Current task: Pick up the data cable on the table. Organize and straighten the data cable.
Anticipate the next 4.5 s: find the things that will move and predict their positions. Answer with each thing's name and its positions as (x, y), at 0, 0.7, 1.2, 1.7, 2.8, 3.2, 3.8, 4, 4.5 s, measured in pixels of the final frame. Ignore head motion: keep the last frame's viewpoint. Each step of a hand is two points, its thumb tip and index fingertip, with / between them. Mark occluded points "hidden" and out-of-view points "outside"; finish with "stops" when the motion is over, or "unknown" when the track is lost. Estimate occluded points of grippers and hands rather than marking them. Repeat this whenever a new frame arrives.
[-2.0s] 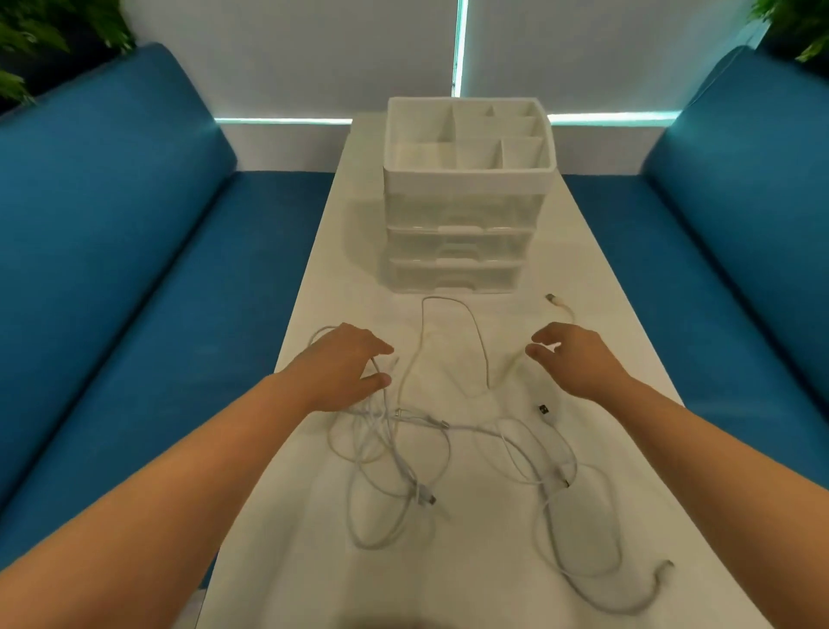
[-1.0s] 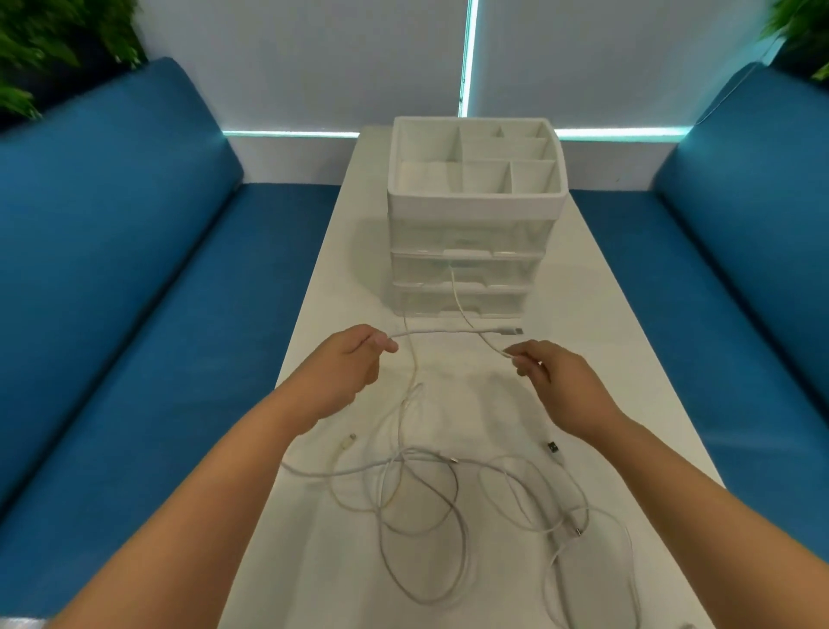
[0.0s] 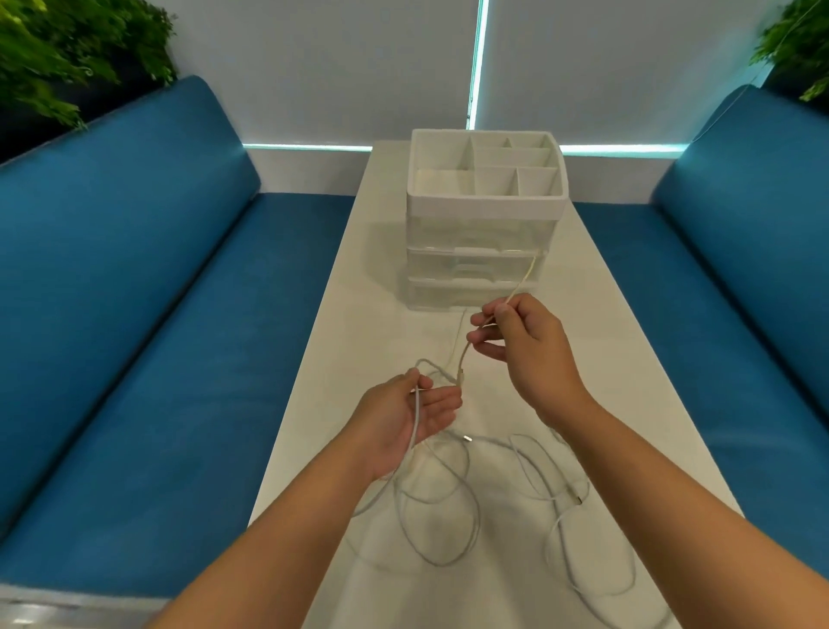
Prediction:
bunch of white data cables: (453, 437) (462, 432) (433, 442) (468, 437) (476, 472) (491, 491) (481, 483) (483, 466) (480, 459)
left hand: (419, 371)/(435, 387) (419, 310)/(424, 312) (359, 299)/(365, 310) (441, 326)/(459, 342) (475, 346)/(477, 401) (476, 392)/(496, 401) (476, 400)/(496, 414) (476, 378)/(498, 385) (493, 386)/(517, 397)
right hand: (502, 305)/(482, 313) (490, 386)/(492, 382) (460, 443)/(458, 440) (503, 320)/(496, 311) (475, 335)/(481, 320) (569, 446)/(581, 446) (527, 384)/(523, 388) (477, 366)/(469, 384) (487, 359)/(474, 375)

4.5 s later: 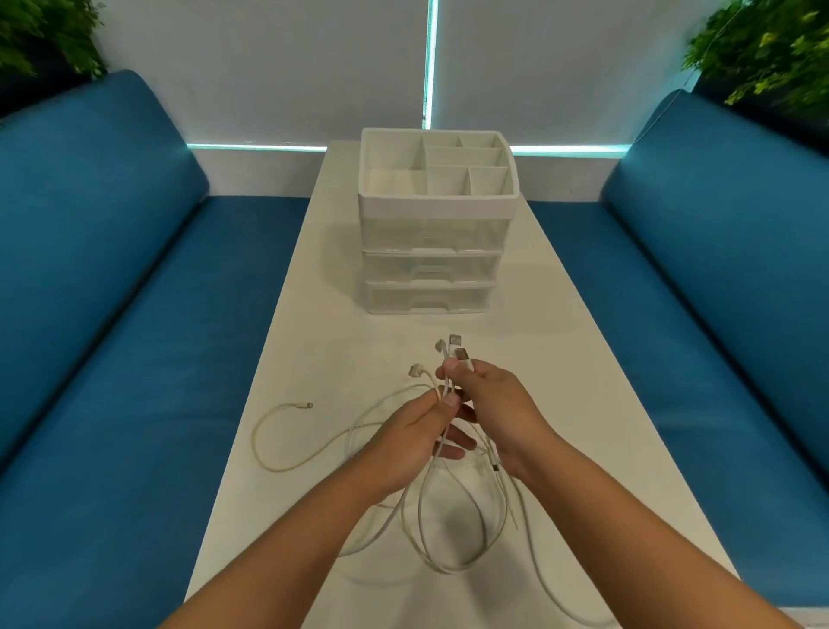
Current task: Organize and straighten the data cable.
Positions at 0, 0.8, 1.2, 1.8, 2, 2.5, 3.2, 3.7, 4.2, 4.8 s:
bunch of white data cables: (440, 467) (448, 473) (448, 466) (496, 479) (501, 483) (476, 466) (474, 465) (475, 449) (485, 438) (471, 411)
left hand: (452, 389)/(477, 399) (471, 368)/(479, 419) (488, 376)/(496, 407) (465, 353)/(490, 350) (458, 361)/(492, 366) (443, 348)/(467, 362) (406, 340)/(435, 328) (416, 328)/(441, 351) (390, 311)/(417, 330) (353, 293)/(383, 308)
right hand: (445, 362)/(432, 379) (447, 339)/(434, 369) (444, 329)/(455, 351) (442, 385)/(422, 392) (438, 392)/(444, 417) (424, 397)/(417, 409) (437, 371)/(418, 393) (436, 386)/(439, 411) (434, 387)/(449, 396) (482, 372)/(462, 357)

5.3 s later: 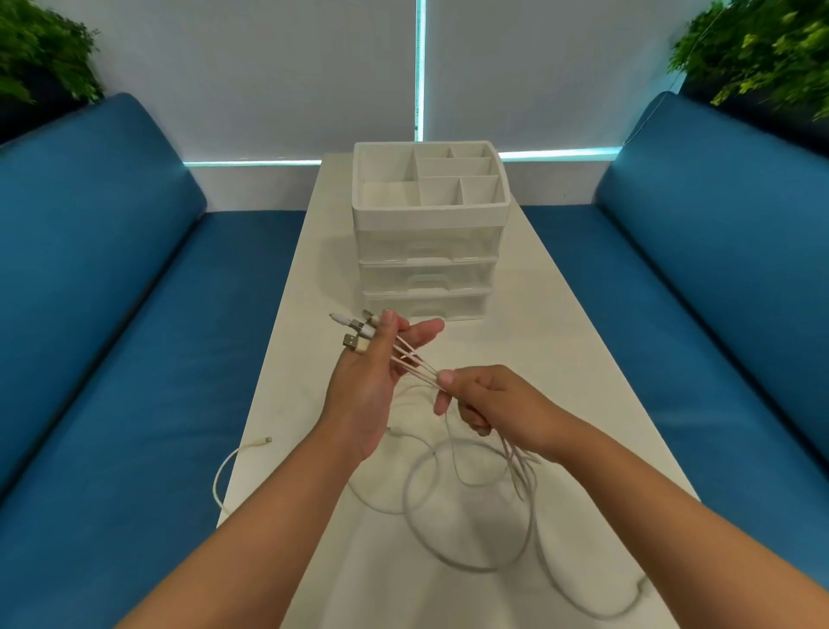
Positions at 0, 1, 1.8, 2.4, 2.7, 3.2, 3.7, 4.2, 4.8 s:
bunch of white data cables: (479, 441) (466, 412) (464, 404) (484, 389) (480, 414) (452, 399) (453, 392) (449, 386) (453, 393)
left hand: (390, 313)/(410, 329) (370, 309)/(401, 326) (397, 287)/(430, 304) (432, 316)/(442, 331) (436, 317)/(447, 332) (379, 283)/(406, 302) (364, 293)/(383, 311) (358, 295)/(385, 309) (340, 298)/(359, 315)
right hand: (436, 371)/(438, 410) (473, 376)/(491, 393) (465, 357)/(458, 390) (499, 363)/(510, 368) (450, 364)/(447, 372) (450, 385)/(459, 405) (463, 375)/(476, 399) (455, 376)/(467, 404) (484, 391)/(488, 420)

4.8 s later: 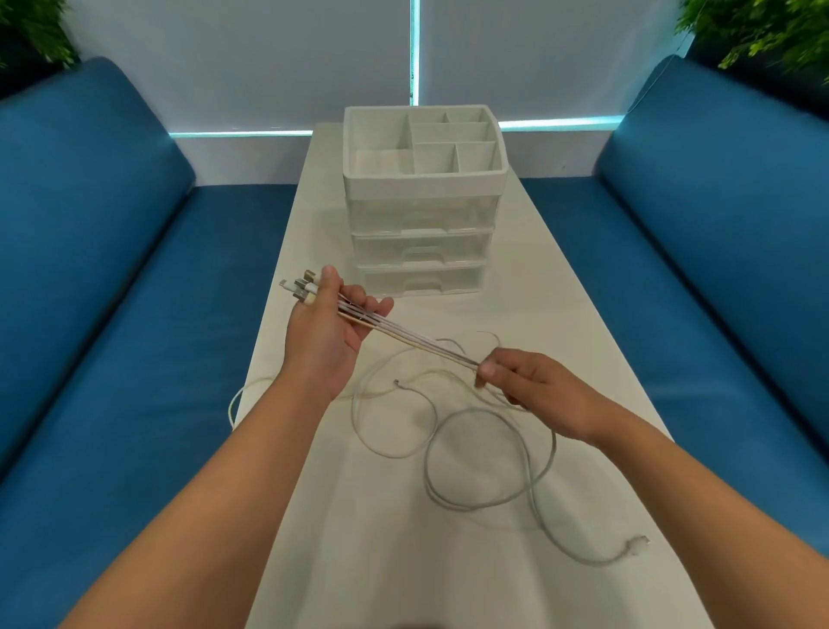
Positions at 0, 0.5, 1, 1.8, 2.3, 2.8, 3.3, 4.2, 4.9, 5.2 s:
bunch of white data cables: (447, 363) (458, 359) (481, 348) (494, 357) (494, 354) (484, 340) (482, 348) (454, 322) (482, 286) (488, 344)
left hand: (332, 268)/(352, 285) (322, 279)/(339, 292) (359, 274)/(383, 290) (364, 277)/(389, 288) (343, 269)/(368, 282) (343, 289)/(366, 300) (332, 291)/(355, 301) (289, 230)/(312, 236) (342, 269)/(419, 303) (440, 251)/(475, 251)
right hand: (478, 361)/(483, 389) (488, 350)/(497, 366) (526, 332)/(538, 357) (537, 352)/(534, 368) (541, 354)/(541, 385) (559, 318)/(575, 344) (544, 344)/(577, 379) (460, 313)/(492, 348) (490, 259)/(500, 299) (452, 278)/(455, 311)

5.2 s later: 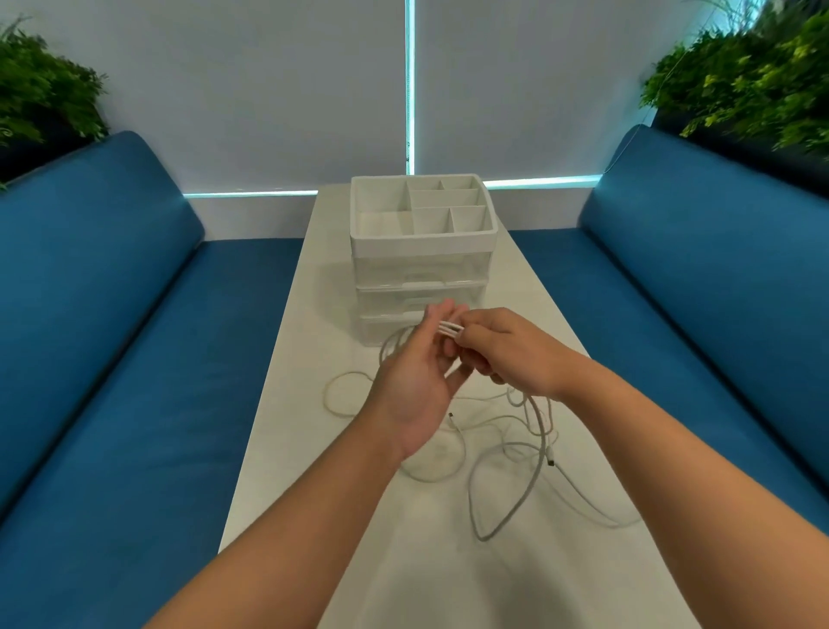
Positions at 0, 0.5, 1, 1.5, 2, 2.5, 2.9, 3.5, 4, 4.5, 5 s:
bunch of white data cables: (486, 389) (437, 353) (429, 335) (432, 364) (438, 367) (448, 351) (448, 347) (434, 352) (447, 285) (458, 276) (410, 298)
left hand: (440, 306)/(471, 305) (346, 293)/(376, 288) (341, 297)/(371, 295) (337, 307)/(363, 311) (335, 314)/(358, 315) (355, 307)/(382, 311) (359, 310)/(379, 315) (313, 307)/(337, 306) (342, 274)/(394, 285) (442, 257)/(484, 256) (340, 259)/(371, 256)
right hand: (452, 329)/(455, 359) (445, 364)/(473, 384) (473, 345)/(475, 353) (468, 394)/(450, 386) (476, 357)/(461, 387) (490, 357)/(499, 383) (475, 348)/(534, 379) (487, 362)/(492, 382) (483, 285)/(491, 315) (465, 288)/(467, 300) (461, 309)/(459, 338)

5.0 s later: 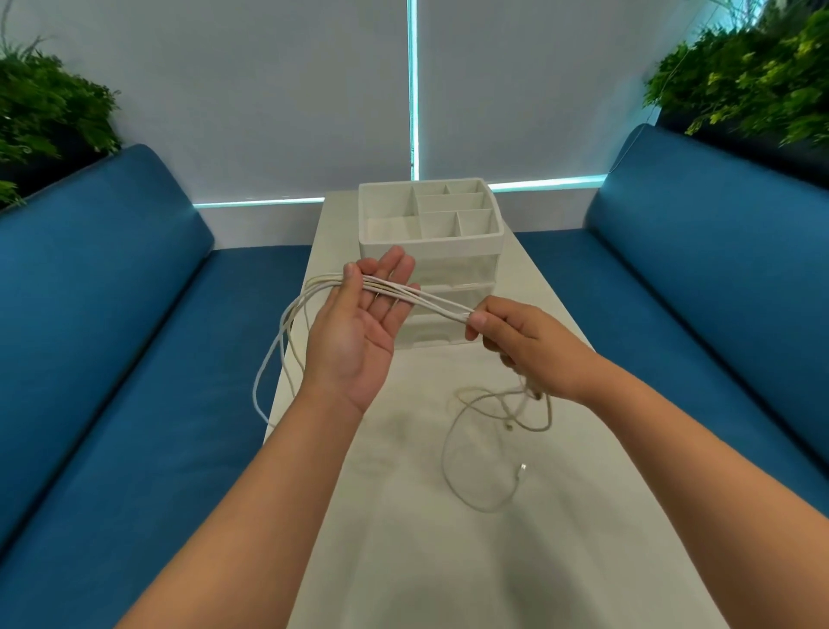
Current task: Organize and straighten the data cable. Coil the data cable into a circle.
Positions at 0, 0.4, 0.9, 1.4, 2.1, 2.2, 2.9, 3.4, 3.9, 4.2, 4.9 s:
bunch of white data cables: (421, 301) (409, 309) (404, 315) (405, 309) (407, 293) (407, 285) (454, 257) (399, 336) (414, 328) (419, 319) (421, 323)
left hand: (352, 265)/(382, 260) (336, 272)/(366, 265) (324, 282)/(352, 276) (319, 278)/(348, 272) (337, 269)/(366, 262) (333, 264)/(362, 256) (474, 258)/(507, 260) (404, 246)/(427, 259) (388, 209)/(412, 255) (348, 204)/(389, 233) (337, 242)/(376, 255)
right hand: (471, 310)/(469, 340) (468, 343)/(463, 353) (498, 335)/(491, 354) (500, 328)/(498, 357) (511, 326)/(491, 332) (516, 308)/(497, 324) (476, 281)/(477, 305) (469, 290)/(460, 300) (414, 256)/(419, 268) (440, 235)/(458, 251) (461, 322)/(459, 301)

